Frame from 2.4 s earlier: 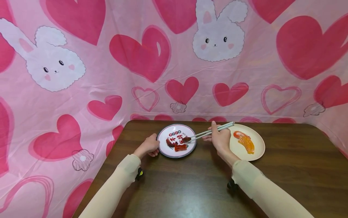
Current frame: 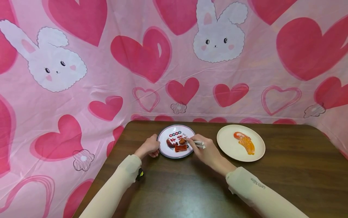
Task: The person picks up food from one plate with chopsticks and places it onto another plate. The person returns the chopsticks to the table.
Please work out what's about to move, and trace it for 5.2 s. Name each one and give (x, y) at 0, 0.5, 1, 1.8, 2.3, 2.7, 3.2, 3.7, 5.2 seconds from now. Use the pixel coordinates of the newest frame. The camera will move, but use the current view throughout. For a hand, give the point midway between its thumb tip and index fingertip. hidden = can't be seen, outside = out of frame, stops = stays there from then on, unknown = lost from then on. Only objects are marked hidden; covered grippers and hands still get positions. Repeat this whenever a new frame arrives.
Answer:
pale green chopsticks: (195, 142) (196, 142) (198, 140) (201, 139) (200, 139) (199, 138) (198, 135) (200, 134) (196, 131)
round orange-brown food piece: (182, 142) (183, 142) (182, 143) (182, 143) (181, 142) (182, 142) (180, 139) (179, 139) (175, 137)
right hand: (188, 144) (189, 142) (192, 138) (195, 137) (194, 138) (193, 136) (192, 133) (196, 130) (192, 127)

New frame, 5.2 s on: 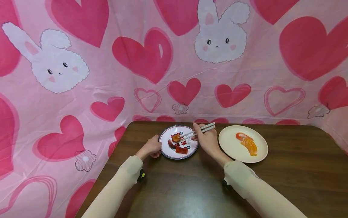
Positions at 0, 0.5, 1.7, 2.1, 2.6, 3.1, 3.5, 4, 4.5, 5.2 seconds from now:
pale green chopsticks: (197, 131) (195, 132) (199, 133) (203, 133) (207, 136) (213, 137) (216, 139) (220, 141) (223, 142) (227, 143)
right hand: (194, 128) (192, 128) (196, 128) (200, 128) (205, 131) (210, 132) (214, 134) (219, 134) (222, 135) (225, 137)

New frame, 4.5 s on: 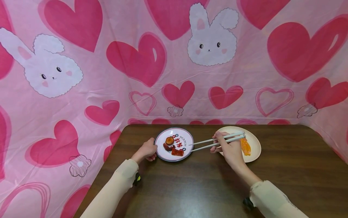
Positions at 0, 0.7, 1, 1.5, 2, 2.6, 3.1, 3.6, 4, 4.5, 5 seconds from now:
pale green chopsticks: (217, 142) (221, 143) (223, 143) (234, 144) (243, 144) (255, 145) (265, 146) (274, 147) stops
right hand: (215, 136) (219, 137) (223, 138) (233, 137) (242, 138) (254, 139) (265, 139) (273, 140) (279, 139) stops

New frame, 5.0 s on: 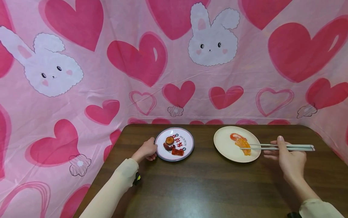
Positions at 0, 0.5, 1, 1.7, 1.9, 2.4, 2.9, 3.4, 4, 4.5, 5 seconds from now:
right hand: (279, 139) (279, 138) (279, 140) (278, 141) (278, 141) (280, 139) (278, 140) (277, 145) (281, 143) (284, 144) (284, 143)

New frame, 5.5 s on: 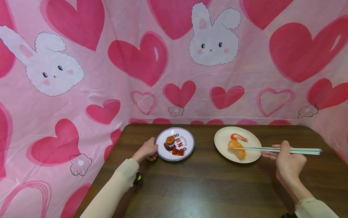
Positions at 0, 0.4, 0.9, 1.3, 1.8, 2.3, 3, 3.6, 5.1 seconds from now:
pale green chopsticks: (277, 150) (275, 150) (273, 148) (271, 147) (266, 145) (261, 143) (252, 140) (243, 139) (227, 138)
orange salmon sushi piece: (238, 148) (236, 147) (234, 145) (231, 144) (227, 142) (222, 141) (215, 139) (209, 139) (196, 139)
right hand: (283, 142) (280, 142) (279, 141) (276, 140) (271, 138) (266, 135) (258, 134) (249, 132) (232, 132)

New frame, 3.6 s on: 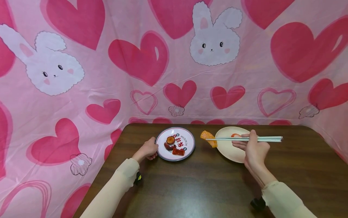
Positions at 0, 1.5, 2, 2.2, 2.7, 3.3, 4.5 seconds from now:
pale green chopsticks: (244, 139) (227, 138) (224, 137) (223, 137) (219, 137) (215, 138) (207, 138)
orange salmon sushi piece: (209, 139) (196, 139) (194, 139) (193, 139) (190, 140) (188, 142) (184, 145)
right hand: (249, 132) (233, 132) (229, 131) (228, 131) (224, 131) (221, 132) (210, 131)

